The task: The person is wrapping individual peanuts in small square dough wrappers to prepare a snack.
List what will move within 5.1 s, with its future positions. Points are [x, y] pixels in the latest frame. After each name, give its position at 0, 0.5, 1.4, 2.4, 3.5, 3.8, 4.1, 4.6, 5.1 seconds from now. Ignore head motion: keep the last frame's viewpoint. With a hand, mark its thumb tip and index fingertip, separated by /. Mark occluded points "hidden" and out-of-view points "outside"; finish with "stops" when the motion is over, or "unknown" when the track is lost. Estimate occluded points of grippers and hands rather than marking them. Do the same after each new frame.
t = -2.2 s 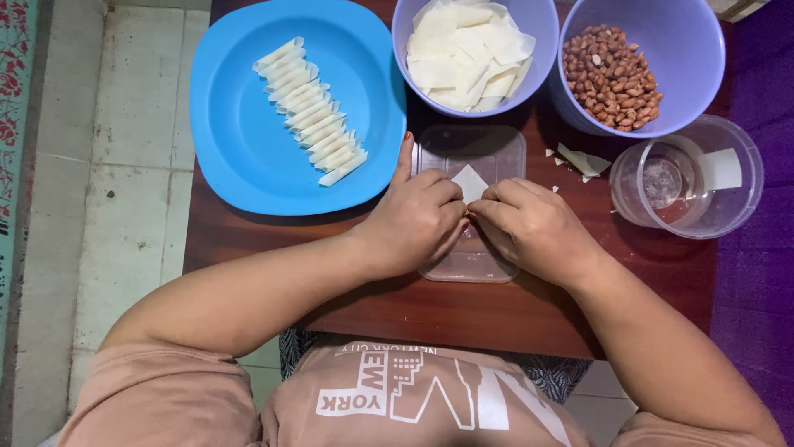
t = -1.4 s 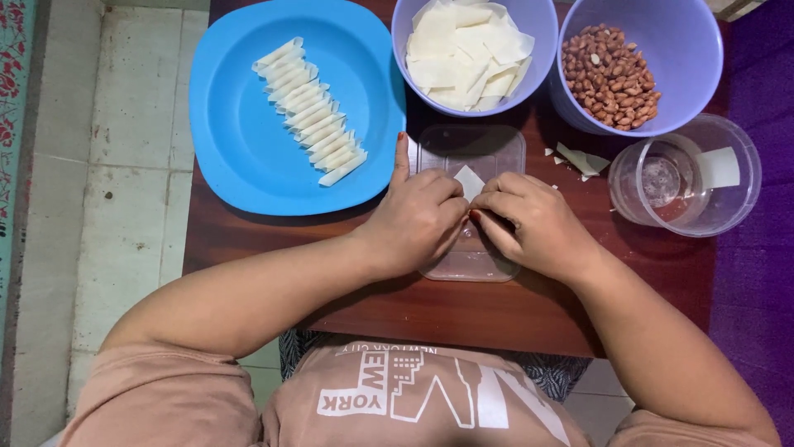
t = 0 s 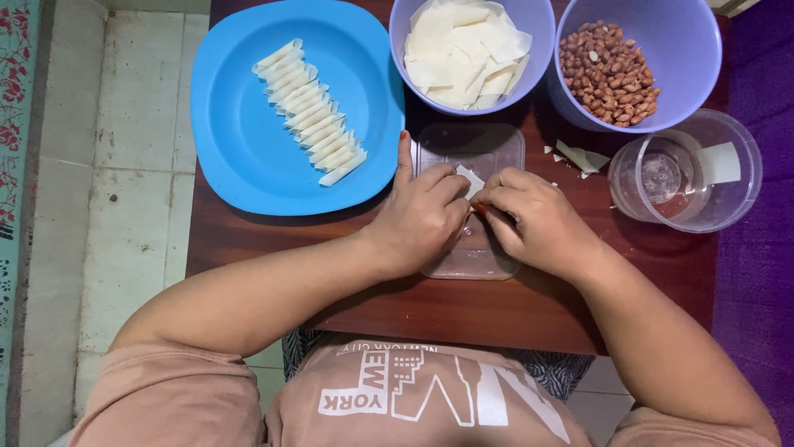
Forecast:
right hand: [484, 209]/[480, 204] [500, 197]/[477, 196] [483, 212]/[487, 203] [498, 202]/[484, 197] [488, 208]/[487, 200] [484, 209]/[487, 198] [481, 207]/[487, 196] [500, 202]/[481, 192] [483, 209]/[485, 194]

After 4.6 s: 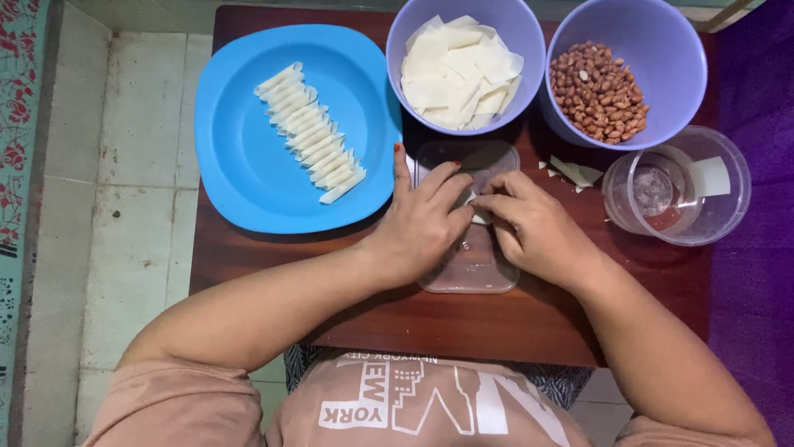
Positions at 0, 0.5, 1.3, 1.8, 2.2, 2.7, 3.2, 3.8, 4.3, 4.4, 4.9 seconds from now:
left hand: [474, 214]/[466, 204] [467, 214]/[461, 206] [467, 204]/[464, 199] [468, 207]/[463, 201] [464, 198]/[462, 198] [469, 204]/[462, 196] [471, 201]/[465, 195] [465, 196]/[461, 193] [465, 199]/[458, 196] [470, 203]/[460, 199] [483, 237]/[475, 213]
right hand: [496, 215]/[477, 206] [480, 223]/[481, 208] [493, 208]/[473, 198] [477, 215]/[479, 206] [480, 213]/[479, 201] [477, 212]/[480, 204] [478, 212]/[482, 204] [480, 207]/[480, 202] [475, 211]/[478, 201] [476, 211]/[478, 202] [482, 226]/[480, 222]

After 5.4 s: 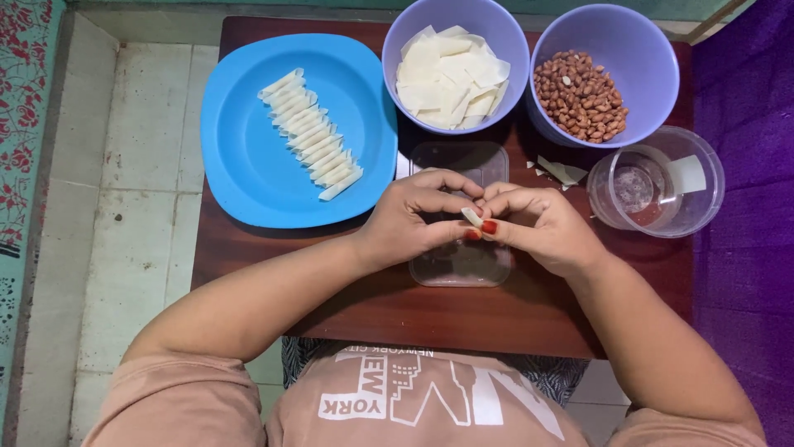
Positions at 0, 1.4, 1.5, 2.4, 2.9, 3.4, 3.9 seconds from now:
white dough wrapper roll: [473, 217] [275, 61] [274, 60] [280, 70] [281, 70] [281, 70] hidden
left hand: [479, 234]/[478, 214] [258, 73]/[261, 61] [254, 71]/[260, 64] [260, 69]/[262, 70] [265, 74]/[266, 70] [261, 74]/[264, 74] [332, 69]/[340, 64]
right hand: [479, 225]/[478, 231] [470, 231]/[462, 223] [470, 226]/[462, 220] stops

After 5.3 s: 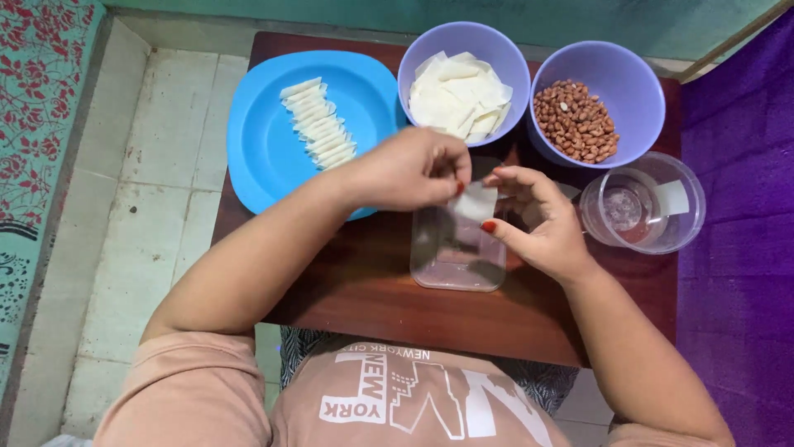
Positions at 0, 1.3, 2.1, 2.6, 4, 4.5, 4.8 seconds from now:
square white dough wrapper: [475, 202] [468, 221] [463, 216] [468, 215] stops
left hand: [447, 190]/[456, 190] [459, 243]/[452, 240] [448, 234]/[448, 226] [452, 241]/[454, 229] [461, 240]/[457, 227] stops
right hand: [481, 225]/[496, 170] [509, 207]/[483, 218] [497, 216]/[474, 218] [531, 213]/[508, 205] [663, 108]/[628, 89] [580, 122]/[566, 113] [566, 126]/[556, 114]

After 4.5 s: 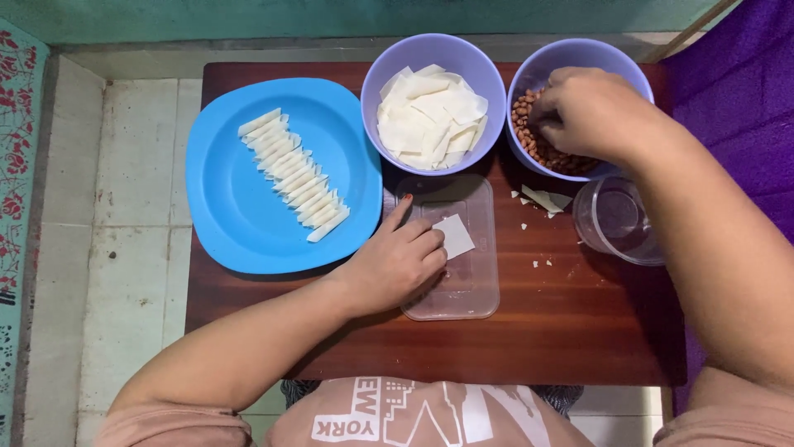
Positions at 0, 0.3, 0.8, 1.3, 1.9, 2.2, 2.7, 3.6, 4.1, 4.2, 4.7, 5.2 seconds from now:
square white dough wrapper: [452, 237] [452, 237] [452, 237] [444, 226] stops
reddish-brown peanut: hidden hidden [520, 191] hidden hidden hidden [453, 239] hidden hidden hidden hidden hidden
left hand: [439, 265]/[436, 253] [439, 266]/[435, 253] [438, 269]/[433, 256] [438, 262]/[434, 244] [439, 258]/[438, 245] [436, 254]/[441, 244] [439, 247]/[441, 247] [436, 241]/[438, 245] [437, 248]/[440, 246] [440, 252]/[440, 247] [448, 247]/[449, 242] [448, 246]/[454, 241]
right hand: [554, 129]/[540, 120] [540, 134]/[529, 121] [534, 190]/[531, 182] [457, 255]/[458, 247] [464, 240]/[452, 230] [463, 238]/[452, 229] [464, 240]/[453, 232] [460, 248]/[453, 242] [458, 250]/[454, 243] [460, 249]/[456, 242] stops

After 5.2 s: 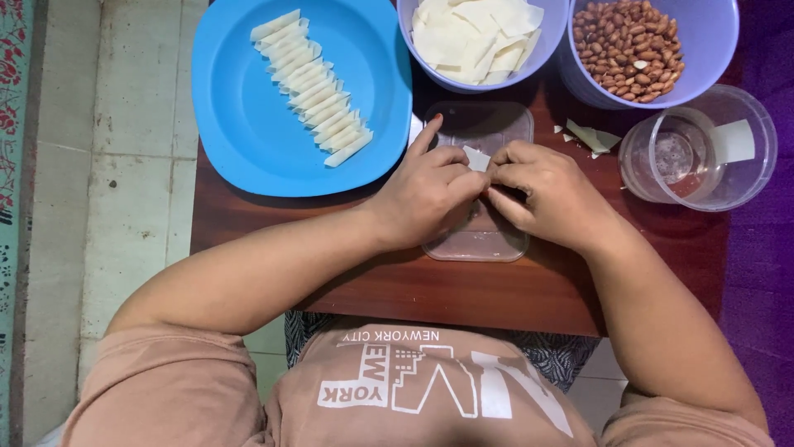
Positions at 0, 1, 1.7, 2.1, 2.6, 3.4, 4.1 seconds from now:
left hand: [480, 189]/[488, 182] [476, 186]/[489, 177] [477, 190]/[474, 185] [474, 188]/[471, 180] [473, 187]/[471, 178] [472, 181]/[466, 179] [470, 179]/[463, 173]
right hand: [491, 192]/[493, 187] [490, 193]/[502, 190] [487, 187]/[495, 184] [491, 197]/[493, 184] [487, 196]/[492, 187] [482, 191]/[490, 185] [497, 177]/[484, 172]

